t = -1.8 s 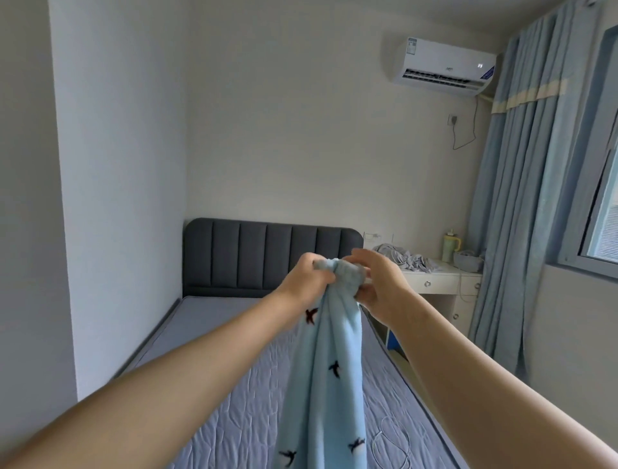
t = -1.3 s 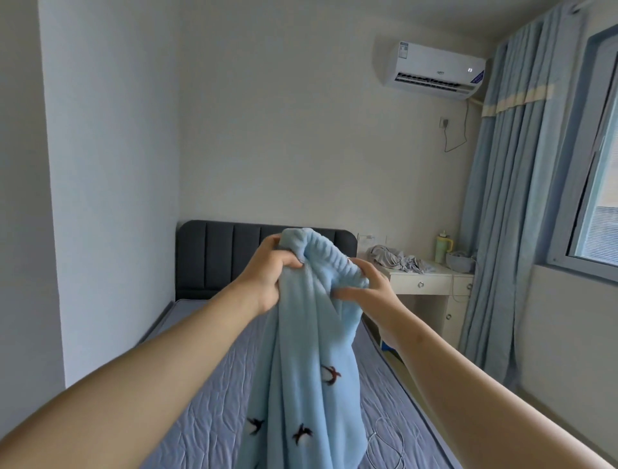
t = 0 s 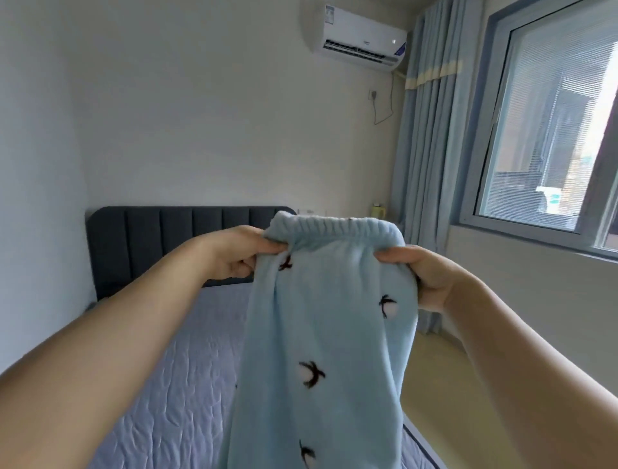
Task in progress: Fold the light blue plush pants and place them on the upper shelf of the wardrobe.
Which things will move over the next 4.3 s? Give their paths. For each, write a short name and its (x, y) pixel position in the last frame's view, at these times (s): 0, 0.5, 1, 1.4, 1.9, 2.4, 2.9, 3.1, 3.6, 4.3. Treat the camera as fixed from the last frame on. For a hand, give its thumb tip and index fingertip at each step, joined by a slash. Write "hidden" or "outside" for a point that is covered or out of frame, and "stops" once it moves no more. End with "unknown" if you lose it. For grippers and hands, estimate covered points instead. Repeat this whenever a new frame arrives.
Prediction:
light blue plush pants: (323, 358) (384, 301) (441, 268) (442, 371) (448, 404) (471, 285) (413, 391) outside outside outside
left hand: (286, 251)/(287, 254) (369, 215)/(368, 213) (374, 162)/(375, 167) (381, 229)/(369, 245) (405, 295)/(409, 301) (417, 174)/(414, 180) (367, 272)/(360, 278) (341, 384)/(325, 388) outside outside/(353, 458)
right hand: (369, 262)/(353, 264) (460, 226)/(457, 220) (501, 160)/(519, 175) (493, 232)/(508, 264) (497, 329)/(501, 336) (525, 204)/(541, 208) (503, 314)/(521, 327) (480, 442)/(496, 466) outside outside

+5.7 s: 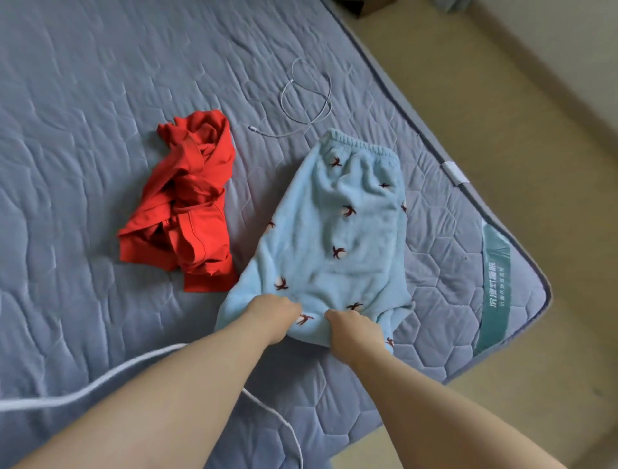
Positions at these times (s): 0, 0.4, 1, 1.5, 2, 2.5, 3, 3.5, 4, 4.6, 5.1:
light blue plush pants: (333, 247) (336, 348) hidden (403, 271) (380, 263) (361, 286) (352, 295) (354, 263) (134, 40) hidden hidden
left hand: (276, 313)/(290, 305) (260, 325)/(279, 313) unknown
right hand: (343, 332)/(330, 319) (393, 384)/(375, 353) unknown

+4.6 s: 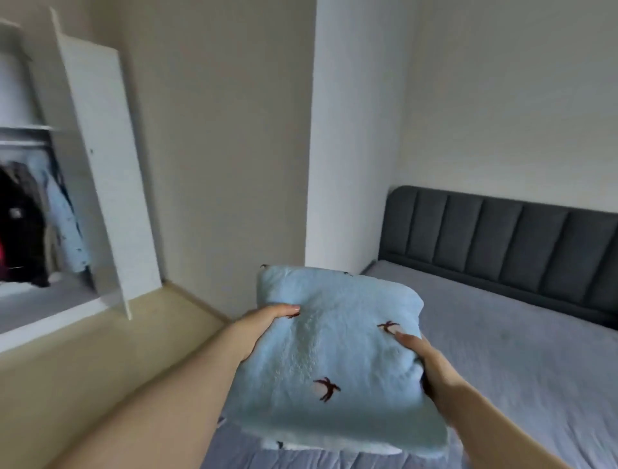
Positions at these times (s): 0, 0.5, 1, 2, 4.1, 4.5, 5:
light blue plush pants: (333, 358) outside outside outside outside outside outside
left hand: (301, 312)/(298, 325) outside outside outside outside outside outside
right hand: (392, 336)/(387, 323) (30, 304)/(45, 293) outside outside outside outside outside

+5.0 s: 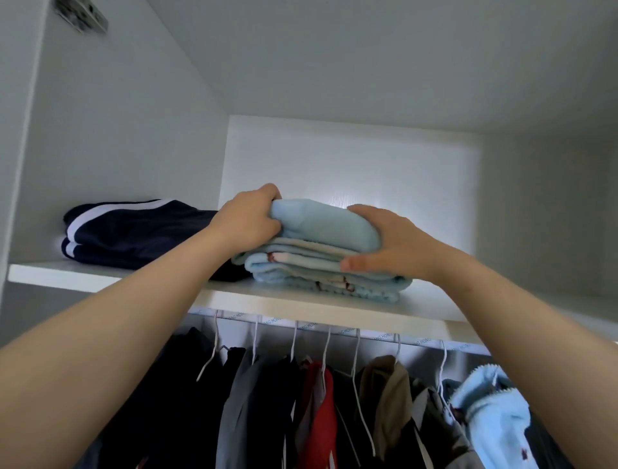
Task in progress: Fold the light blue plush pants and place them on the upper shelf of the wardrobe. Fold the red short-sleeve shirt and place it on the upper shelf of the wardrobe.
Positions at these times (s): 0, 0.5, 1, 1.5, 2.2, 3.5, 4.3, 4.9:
left hand: (275, 217)/(278, 206) (321, 205)/(287, 230) (334, 256)/(323, 231) (329, 262)/(317, 234) unknown
right hand: (335, 260)/(337, 212) (355, 199)/(370, 229) (339, 256)/(346, 231) (366, 255)/(377, 230) unknown

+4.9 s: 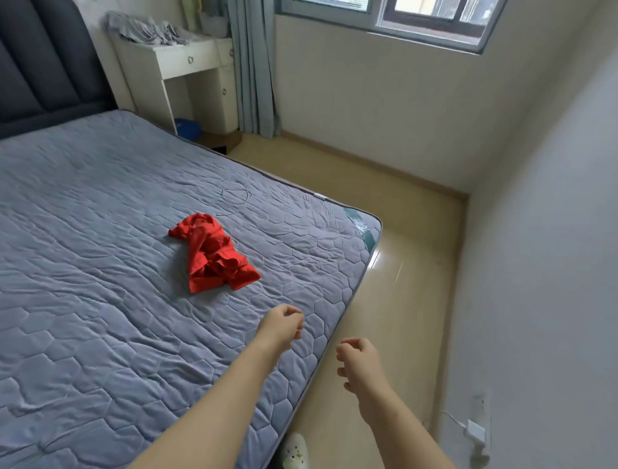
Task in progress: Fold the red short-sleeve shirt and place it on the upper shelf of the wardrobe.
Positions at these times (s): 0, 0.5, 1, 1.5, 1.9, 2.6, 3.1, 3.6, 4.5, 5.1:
red short-sleeve shirt: (213, 253) (213, 253) (213, 253) (215, 256) (220, 246) (207, 190) (158, 123) (202, 115) (197, 135) (182, 124)
left hand: (298, 314)/(303, 315) (282, 240)/(287, 236) (243, 243)/(244, 241) (242, 260)/(235, 256) (237, 244)/(237, 240) (185, 114)/(192, 106) outside outside (184, 6)/outside outside
right hand: (337, 349)/(335, 349) (316, 244)/(313, 246) (269, 239)/(267, 238) (263, 258)/(260, 259) (252, 251)/(244, 239) (223, 165)/(211, 146) (194, 25)/(195, 25) outside outside outside

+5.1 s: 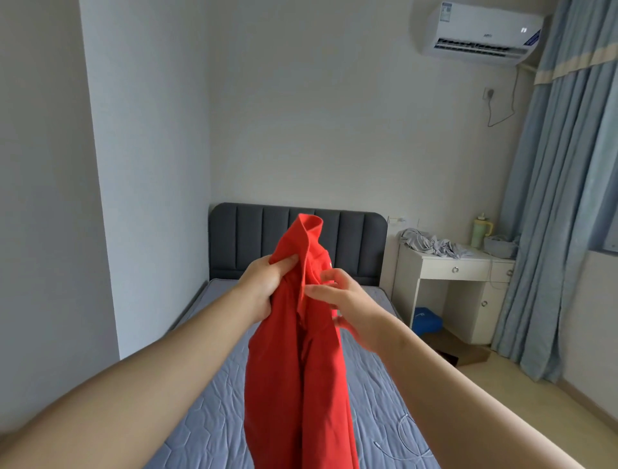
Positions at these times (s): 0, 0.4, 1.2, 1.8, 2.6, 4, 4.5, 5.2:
red short-sleeve shirt: (299, 363) (287, 364) (313, 388) (272, 417) outside outside outside outside
left hand: (298, 256)/(306, 260) (295, 255)/(304, 260) (314, 310)/(310, 294) (295, 336)/(305, 310) outside/(247, 432) outside outside outside
right hand: (301, 292)/(310, 281) (306, 293)/(317, 288) (316, 262)/(311, 276) (306, 323)/(302, 334) (296, 463)/(289, 431) outside outside outside

